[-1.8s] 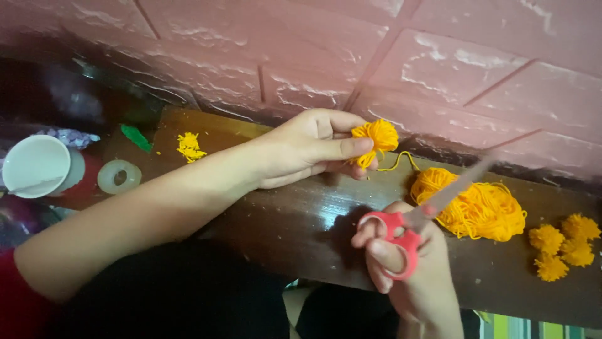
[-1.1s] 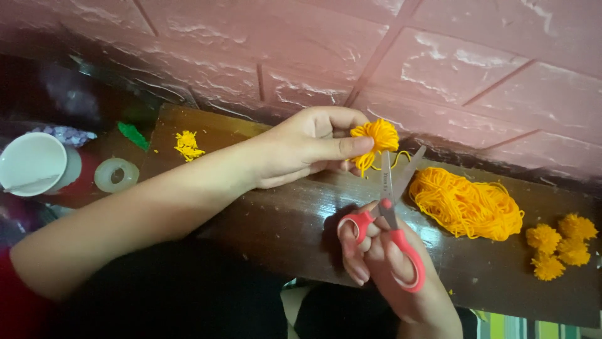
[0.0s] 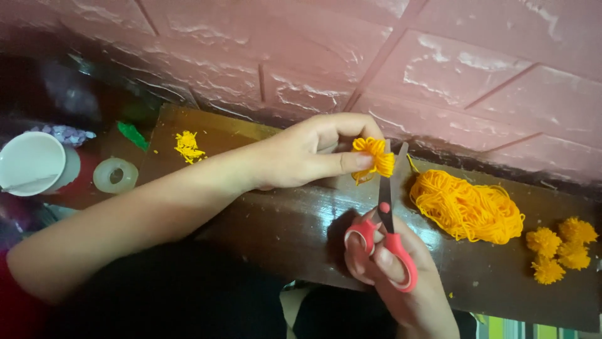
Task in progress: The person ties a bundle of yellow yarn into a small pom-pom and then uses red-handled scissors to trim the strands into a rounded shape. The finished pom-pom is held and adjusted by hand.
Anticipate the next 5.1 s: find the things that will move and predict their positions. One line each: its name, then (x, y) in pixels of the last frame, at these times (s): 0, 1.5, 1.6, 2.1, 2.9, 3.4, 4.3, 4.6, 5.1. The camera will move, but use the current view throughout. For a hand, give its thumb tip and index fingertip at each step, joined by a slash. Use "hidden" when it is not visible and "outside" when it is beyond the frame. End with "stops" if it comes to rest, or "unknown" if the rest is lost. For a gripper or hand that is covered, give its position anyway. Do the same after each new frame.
yellow yarn pom-pom: (374, 156) (374, 159) (374, 158) (375, 166) (371, 153) (381, 145) (384, 151) (384, 172) (385, 167)
red-handled scissors: (385, 208) (384, 204) (384, 204) (389, 209) (385, 205) (405, 219) (398, 215) (396, 210) (405, 215)
left hand: (373, 162)/(383, 164) (375, 163)/(384, 163) (375, 163)/(386, 162) (373, 169)/(380, 171) (372, 151)/(376, 156) (372, 144)/(390, 139) (370, 158)/(384, 142) (374, 175)/(388, 168) (372, 170)/(386, 158)
right hand: (376, 246)/(362, 246) (374, 242)/(363, 236) (374, 242)/(363, 242) (385, 248)/(364, 232) (374, 245)/(369, 247) (401, 261)/(378, 245) (395, 260)/(368, 247) (395, 253)/(372, 227) (398, 259)/(380, 241)

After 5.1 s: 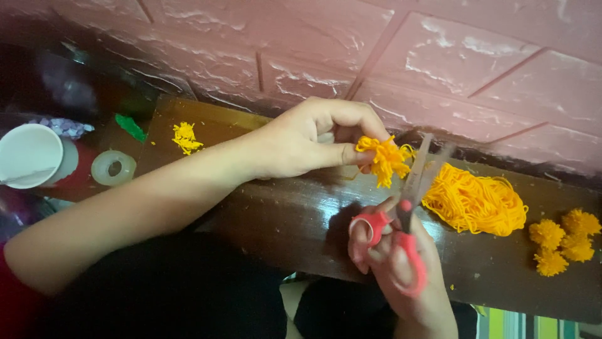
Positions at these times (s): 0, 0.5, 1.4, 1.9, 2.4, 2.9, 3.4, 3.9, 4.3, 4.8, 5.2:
yellow yarn pom-pom: (386, 157) (386, 144) (375, 149) (374, 173) (382, 164) (384, 146) (385, 142) (377, 135) (374, 134) (376, 138) (368, 133)
red-handled scissors: (405, 206) (395, 212) (389, 204) (387, 198) (415, 201) (409, 228) (395, 194) (388, 206) stops
left hand: (372, 161)/(387, 149) (373, 154)/(389, 136) (362, 151)/(387, 144) (369, 175)/(378, 174) (370, 162)/(387, 156) (371, 145)/(388, 127) (372, 147)/(386, 131) (371, 140)/(380, 116) (374, 144)/(378, 120) (371, 152)/(374, 130) (373, 141)/(383, 124)
right hand: (398, 250)/(381, 233) (399, 258)/(369, 240) (390, 244)/(367, 243) (383, 238)/(366, 225) (398, 242)/(389, 228) (408, 280)/(383, 253) (390, 234)/(371, 221) (387, 254)/(366, 232) (383, 239)/(360, 237) (387, 240)/(365, 233) (384, 241)/(367, 236)

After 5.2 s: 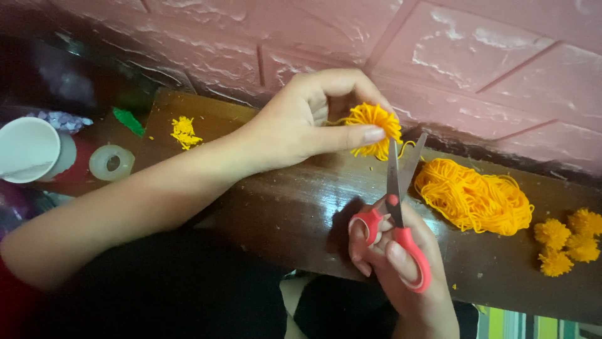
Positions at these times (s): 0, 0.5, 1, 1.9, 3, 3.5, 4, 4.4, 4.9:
yellow yarn pom-pom: (374, 129) (378, 145) (377, 163) (377, 140) (376, 141) (377, 170) (378, 156) (376, 146) (374, 167)
red-handled scissors: (392, 201) (394, 201) (393, 195) (410, 208) (393, 208) (391, 203) stops
left hand: (379, 137)/(389, 119) (382, 153)/(394, 140) (381, 166)/(389, 163) (382, 152)/(399, 132) (380, 146)/(395, 138) (380, 180)/(384, 178) (380, 159)/(386, 166) (380, 148)/(390, 153) (379, 170)/(386, 176)
right hand: (389, 241)/(371, 235) (390, 241)/(371, 229) (386, 235)/(367, 214) (406, 254)/(378, 226) (391, 249)/(369, 235) (383, 246)/(360, 217) (377, 238)/(364, 230) (375, 239)/(366, 237) (380, 241)/(365, 240)

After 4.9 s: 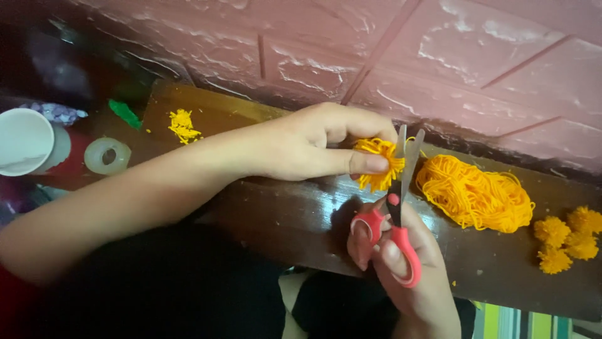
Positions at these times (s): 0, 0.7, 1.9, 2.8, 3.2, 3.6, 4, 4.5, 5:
yellow yarn pom-pom: (379, 163) (388, 134) (381, 166) (394, 142) (384, 145) (376, 133) (371, 124) (365, 116) (366, 106)
red-handled scissors: (393, 200) (409, 209) (396, 201) (443, 188) (452, 194) (419, 209) (426, 210) (433, 209) (436, 206)
left hand: (384, 166)/(391, 172) (385, 135)/(409, 131) (383, 165)/(386, 173) (383, 152)/(395, 141) (383, 152)/(376, 139) (382, 149)/(384, 134) (375, 143)/(392, 127) (380, 137)/(378, 134) (383, 124)/(380, 118)
right hand: (384, 238)/(368, 237) (410, 257)/(382, 232) (396, 240)/(375, 232) (419, 220)/(430, 187) (398, 208)/(407, 207) (382, 247)/(384, 232) (406, 256)/(392, 225) (415, 255)/(400, 228) (418, 251)/(407, 223)

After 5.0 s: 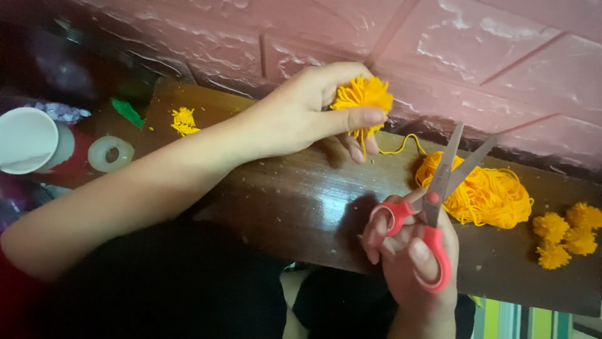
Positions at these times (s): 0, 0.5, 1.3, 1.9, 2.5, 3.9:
yellow yarn pom-pom: (364, 103) (360, 130) (381, 143) (379, 157) (377, 144) (374, 150)
red-handled scissors: (432, 199) (405, 189) (419, 228) (451, 252) stops
left hand: (380, 120)/(377, 115) (372, 91)/(386, 116) (369, 145)/(397, 126) (376, 154)/(368, 149) (376, 169)/(394, 139) (380, 142)/(380, 137)
right hand: (415, 244)/(404, 218) (364, 215)/(392, 224) (425, 270)/(444, 274) (390, 174)/(422, 146) (394, 155)/(410, 149) (379, 155)/(394, 146)

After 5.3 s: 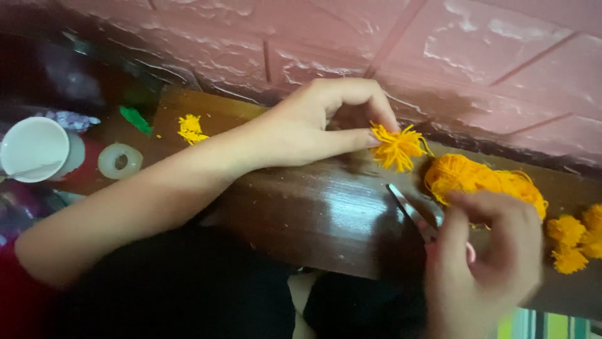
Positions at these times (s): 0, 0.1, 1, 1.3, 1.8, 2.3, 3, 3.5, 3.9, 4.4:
yellow yarn pom-pom: (397, 147) (398, 145) (397, 141) (396, 135) (397, 156) (395, 162) (393, 171) (388, 160) stops
red-handled scissors: (425, 229) (425, 229) (449, 278) (441, 232) (420, 228) (414, 241) (413, 224) (402, 226) (401, 227) (409, 227)
left hand: (376, 137)/(392, 132) (376, 143)/(392, 133) (371, 150)/(371, 141) (369, 143)/(369, 132) (371, 166)/(374, 154) (367, 170)/(375, 159) (361, 181)/(373, 170) (360, 167)/(366, 157) stops
right hand: (466, 203)/(455, 204) (466, 241)/(467, 225) (427, 302)/(441, 264) (457, 276)/(429, 227) (435, 281)/(410, 226) (431, 296)/(375, 260) (413, 274)/(405, 286) (396, 270)/(374, 274) (395, 267)/(383, 277) (419, 275)/(410, 284)

